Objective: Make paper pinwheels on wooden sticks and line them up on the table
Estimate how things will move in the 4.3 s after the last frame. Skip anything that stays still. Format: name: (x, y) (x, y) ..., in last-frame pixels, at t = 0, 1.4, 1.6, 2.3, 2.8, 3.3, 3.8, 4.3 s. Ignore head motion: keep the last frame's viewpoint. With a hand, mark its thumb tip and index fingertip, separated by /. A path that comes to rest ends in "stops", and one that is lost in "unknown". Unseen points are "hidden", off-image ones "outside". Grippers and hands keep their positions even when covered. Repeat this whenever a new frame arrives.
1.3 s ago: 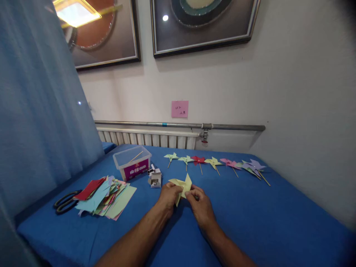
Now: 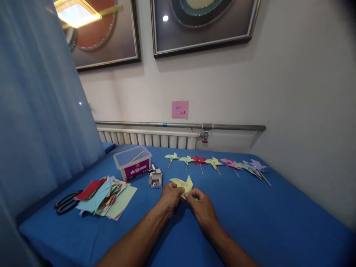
yellow paper pinwheel: (184, 187) (184, 186) (184, 186) (187, 189) (191, 191) stops
left hand: (186, 189)/(181, 190) (186, 188)/(183, 189) (187, 188)/(182, 191) (190, 189)/(187, 192) (191, 194)/(188, 194) (191, 194)/(190, 193) (190, 193)/(188, 194) (188, 194)/(187, 194)
right hand: (186, 192)/(188, 199) (186, 191)/(187, 197) (187, 191)/(188, 197) (187, 188)/(187, 186) (189, 188)/(187, 188) stops

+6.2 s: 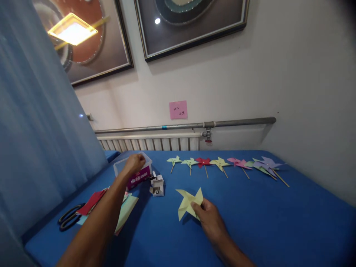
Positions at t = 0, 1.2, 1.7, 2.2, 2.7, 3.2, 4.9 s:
clear plastic tub with purple label: hidden (139, 183) (139, 183) (140, 180) (138, 174) (136, 169) (133, 170)
wooden stick: hidden (128, 226) (128, 210) hidden hidden hidden hidden

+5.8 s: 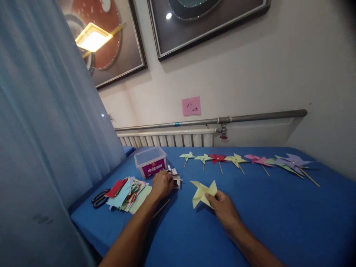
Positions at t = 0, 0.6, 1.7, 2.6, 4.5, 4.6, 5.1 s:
yellow paper pinwheel: (204, 193) (203, 193) (208, 191) (210, 189) (206, 191) stops
left hand: (172, 179)/(172, 181) (176, 183)/(173, 181) (187, 202)/(190, 206) (193, 201)/(195, 205) (201, 192)/(203, 194) stops
right hand: (205, 191)/(202, 193) (204, 191)/(201, 192) (207, 190)/(205, 190) (210, 188)/(209, 189) unknown

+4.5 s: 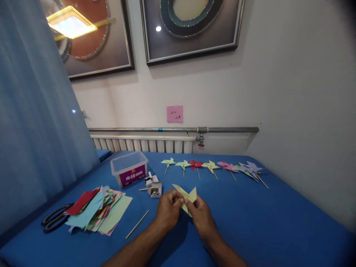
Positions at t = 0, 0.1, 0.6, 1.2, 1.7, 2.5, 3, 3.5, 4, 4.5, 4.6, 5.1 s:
yellow paper pinwheel: (186, 198) (186, 198) (185, 197) (184, 198) (184, 198) (186, 197) (188, 197) (190, 196) (192, 194) (189, 197) stops
wooden stick: (137, 224) (137, 224) (137, 224) (137, 224) (137, 224) (144, 218) (148, 214) (175, 191) (174, 191) hidden hidden hidden
left hand: (181, 199)/(183, 202) (181, 199)/(183, 202) (181, 199)/(183, 201) (181, 198)/(181, 199) (180, 199)/(179, 197) (165, 193)/(165, 197) (146, 211)/(145, 215) (173, 191)/(175, 194) (174, 191)/(176, 195) (179, 197)/(182, 203) stops

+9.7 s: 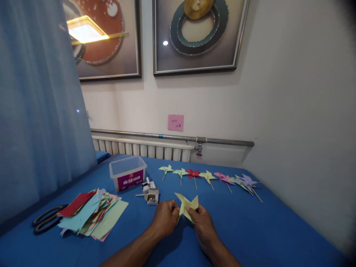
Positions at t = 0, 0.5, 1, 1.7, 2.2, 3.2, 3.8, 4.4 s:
yellow paper pinwheel: (187, 206) (187, 206) (187, 205) (187, 204) (195, 199) (183, 186) stops
wooden stick: hidden hidden hidden hidden (181, 211) (179, 202) (183, 204) (182, 204)
left hand: (176, 207)/(178, 214) (176, 207)/(178, 214) (177, 208)/(178, 214) (178, 208)/(178, 214) (177, 212)/(180, 216) (181, 206)/(176, 207) (187, 209)/(181, 210) (182, 211)/(180, 211)
right hand: (184, 204)/(184, 201) (185, 204)/(185, 200) (185, 203)/(185, 200) (186, 204)/(187, 201) (195, 198)/(197, 196) (183, 205)/(182, 209) (182, 205)/(185, 213) (182, 206)/(183, 211)

